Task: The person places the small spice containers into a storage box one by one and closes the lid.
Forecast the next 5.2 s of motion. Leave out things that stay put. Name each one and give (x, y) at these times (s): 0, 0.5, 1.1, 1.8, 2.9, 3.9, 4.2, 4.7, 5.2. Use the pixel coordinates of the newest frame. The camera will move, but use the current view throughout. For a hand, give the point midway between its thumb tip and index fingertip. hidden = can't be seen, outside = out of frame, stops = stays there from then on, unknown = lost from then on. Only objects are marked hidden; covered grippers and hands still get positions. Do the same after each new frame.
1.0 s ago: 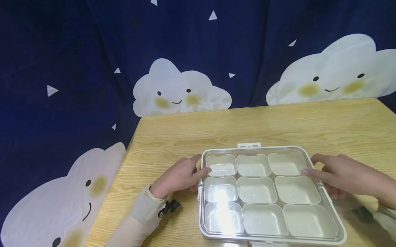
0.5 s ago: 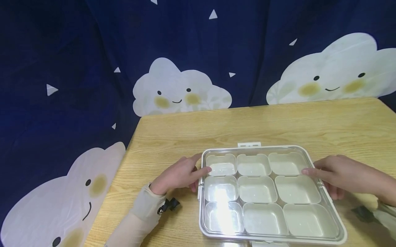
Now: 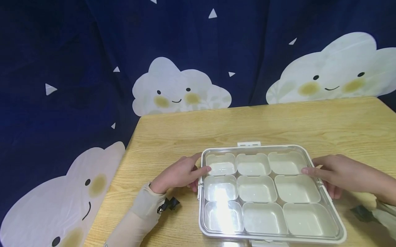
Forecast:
left hand: (213, 162) (213, 164) (213, 164) (213, 164) (206, 156) (224, 141) (236, 142) (245, 153) (251, 153)
right hand: (307, 174) (308, 174) (307, 173) (306, 173) (312, 170) (287, 198) (282, 212) (274, 230) (274, 239)

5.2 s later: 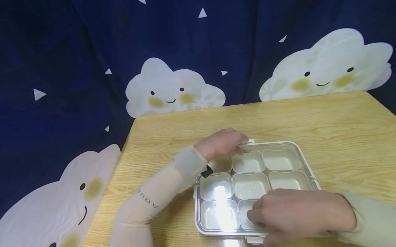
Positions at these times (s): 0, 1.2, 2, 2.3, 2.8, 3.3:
right hand: (269, 235) (264, 234) (259, 232) stops

